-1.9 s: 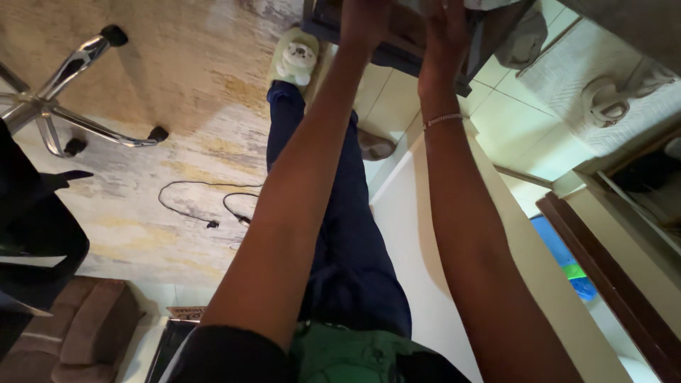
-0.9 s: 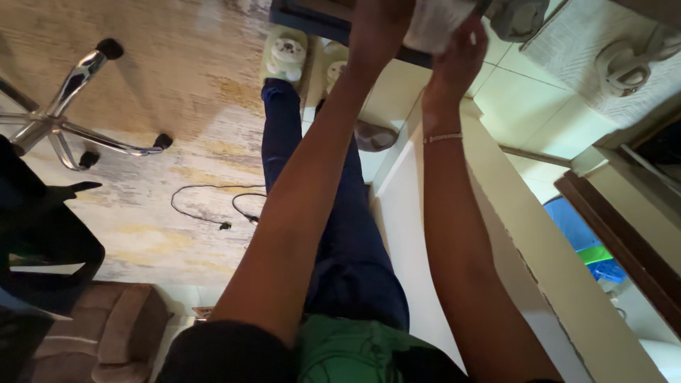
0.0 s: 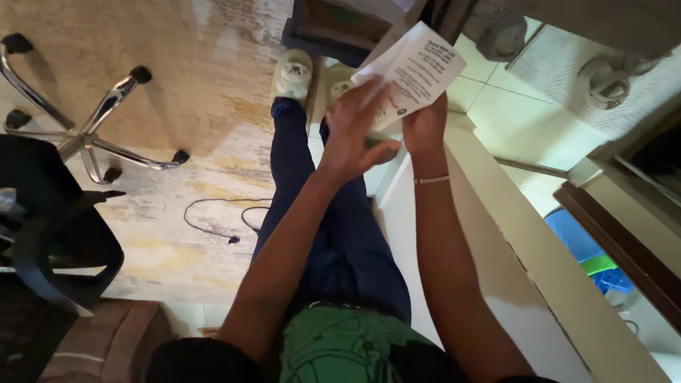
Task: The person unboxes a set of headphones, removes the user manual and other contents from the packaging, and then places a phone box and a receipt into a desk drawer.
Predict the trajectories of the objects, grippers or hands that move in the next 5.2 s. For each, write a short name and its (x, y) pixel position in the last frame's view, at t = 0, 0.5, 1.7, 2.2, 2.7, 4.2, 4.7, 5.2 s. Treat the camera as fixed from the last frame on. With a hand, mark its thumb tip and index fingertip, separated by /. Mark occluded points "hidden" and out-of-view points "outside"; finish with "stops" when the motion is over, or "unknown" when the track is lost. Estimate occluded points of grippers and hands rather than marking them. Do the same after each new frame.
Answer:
white paper receipt: (410, 77) (412, 123) (420, 159) (391, 197) (414, 116) (416, 30) outside (419, 18)
wide dark wooden desk drawer: hidden hidden hidden hidden hidden (406, 48) (402, 48) (420, 53)
left hand: (395, 140)/(383, 87) (398, 154)/(378, 118) (399, 212)/(392, 189) (398, 147)/(381, 150) (403, 139)/(392, 121) outside (448, 11)/outside (327, 80)/(341, 57)
right hand: (426, 80)/(419, 67) (420, 118)/(428, 98) (431, 152)/(512, 105) (386, 181)/(400, 141) (432, 94)/(429, 88) (428, 79)/(420, 87) (454, 120)/(443, 99) (514, 138)/(508, 103)

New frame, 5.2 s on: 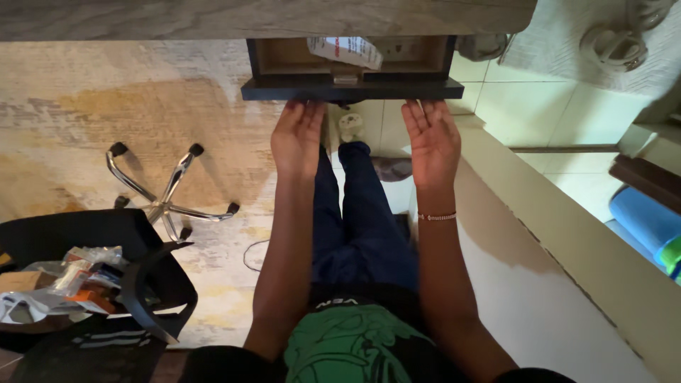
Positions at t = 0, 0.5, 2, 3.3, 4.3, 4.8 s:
left hand: (293, 109)/(302, 91) (230, 66)/(278, 17) outside outside (81, 302)/(106, 289) (95, 292)/(104, 284)
right hand: (437, 112)/(431, 89) (444, 57)/(448, 22) (8, 337)/outside outside outside/(16, 325) (2, 326)/(17, 314)

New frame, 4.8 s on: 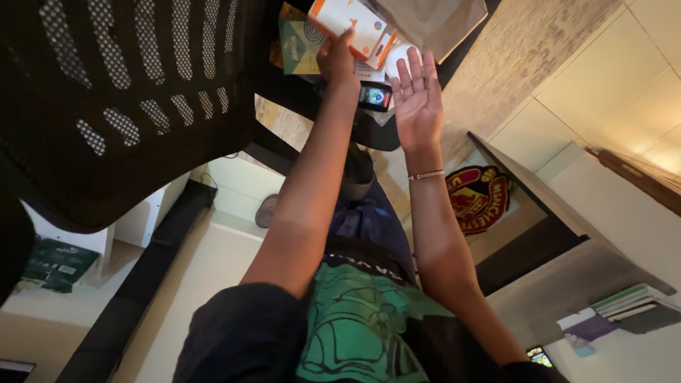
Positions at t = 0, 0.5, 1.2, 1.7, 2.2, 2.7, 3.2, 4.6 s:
large orange and white box: (348, 21) (345, 16) (384, 113) (391, 114) (390, 110) (397, 107) (408, 106) (510, 316)
small white box with orange edge: (383, 48) (383, 48) (383, 48) (383, 48) (363, 19) (365, 15) (337, 30) (498, 280)
left hand: (348, 30)/(343, 25) (349, 24)/(344, 24) (350, 20)/(330, 5) outside/(327, 7) (373, 23)/(352, 2) (371, 11)/outside (339, 31)/(338, 36) (486, 304)/(494, 281)
right hand: (435, 75)/(426, 51) (422, 71)/(421, 48) (385, 98)/(388, 87) (391, 102)/(395, 93) (392, 97)/(395, 89) (397, 96)/(400, 87) (424, 92)/(413, 84) (510, 309)/(504, 289)

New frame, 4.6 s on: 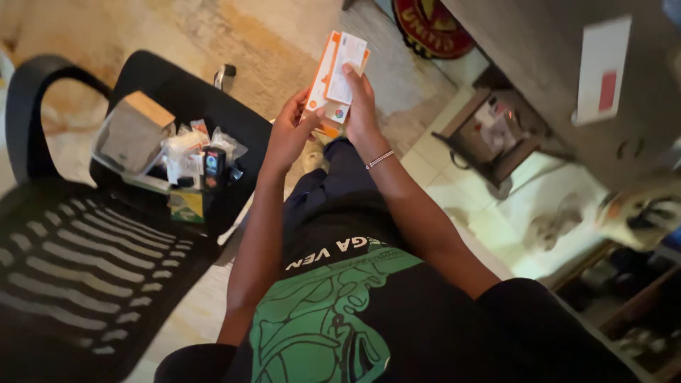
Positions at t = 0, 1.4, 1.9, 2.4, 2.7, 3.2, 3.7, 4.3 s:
large orange and white box: (334, 85) (479, 166) (491, 132) (465, 143) hidden hidden hidden hidden
small white box with orange edge: (347, 67) (492, 207) (473, 195) (476, 182) (477, 181) (477, 178) (482, 171) (469, 149)
left hand: (320, 114)/(313, 92) (472, 165)/(466, 155) (485, 134)/(485, 123) (466, 130)/(457, 127) (464, 129)/(457, 123) (458, 138)/(456, 134) stops
right hand: (350, 70)/(340, 69) (496, 211)/(495, 208) (474, 197)/(472, 198) (477, 186)/(478, 185) (477, 185)/(478, 184) (476, 182)/(478, 183) (482, 176)/(485, 177) (471, 164)/(480, 159)

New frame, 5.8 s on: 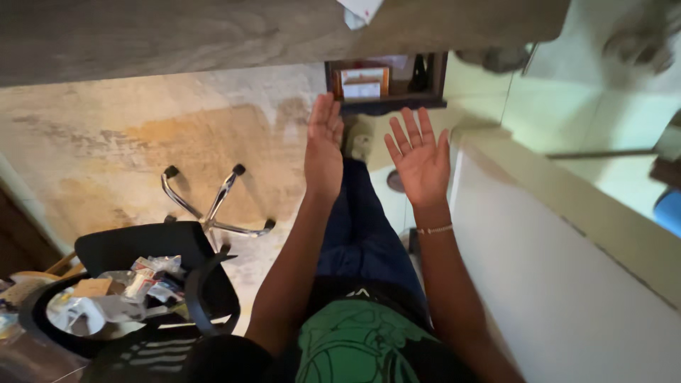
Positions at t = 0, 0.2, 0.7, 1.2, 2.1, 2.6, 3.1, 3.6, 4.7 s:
round clear tub of cotton swabs: hidden hidden hidden (141, 280) (141, 280) (141, 280) (141, 280) (140, 280) (124, 326)
left hand: (313, 126)/(322, 98) (251, 174)/(287, 125) outside/(87, 327) outside outside outside (139, 296)/(141, 308) (124, 289)/(133, 297) (107, 348)/(94, 360)
right hand: (448, 131)/(420, 108) (449, 150)/(406, 116) (262, 270)/(206, 248) outside outside outside (87, 321)/(99, 314) (111, 295)/(125, 286) (104, 340)/(114, 328)

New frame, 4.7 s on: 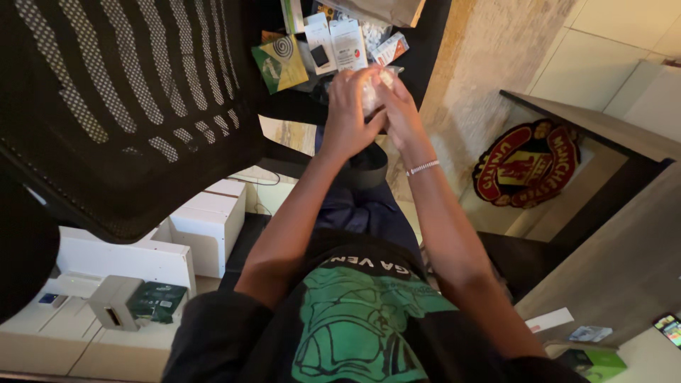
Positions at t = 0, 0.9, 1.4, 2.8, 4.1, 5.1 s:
round clear tub of cotton swabs: (373, 91) (363, 108) (379, 104) (566, 308) (659, 305) outside
left hand: (383, 111)/(368, 72) (365, 108)/(358, 85) (381, 94)/(380, 76) (572, 344)/(614, 342) (658, 315)/outside outside
right hand: (381, 80)/(375, 69) (373, 111)/(368, 91) (390, 104)/(387, 88) (581, 338)/(574, 307) (667, 325)/(666, 321) outside

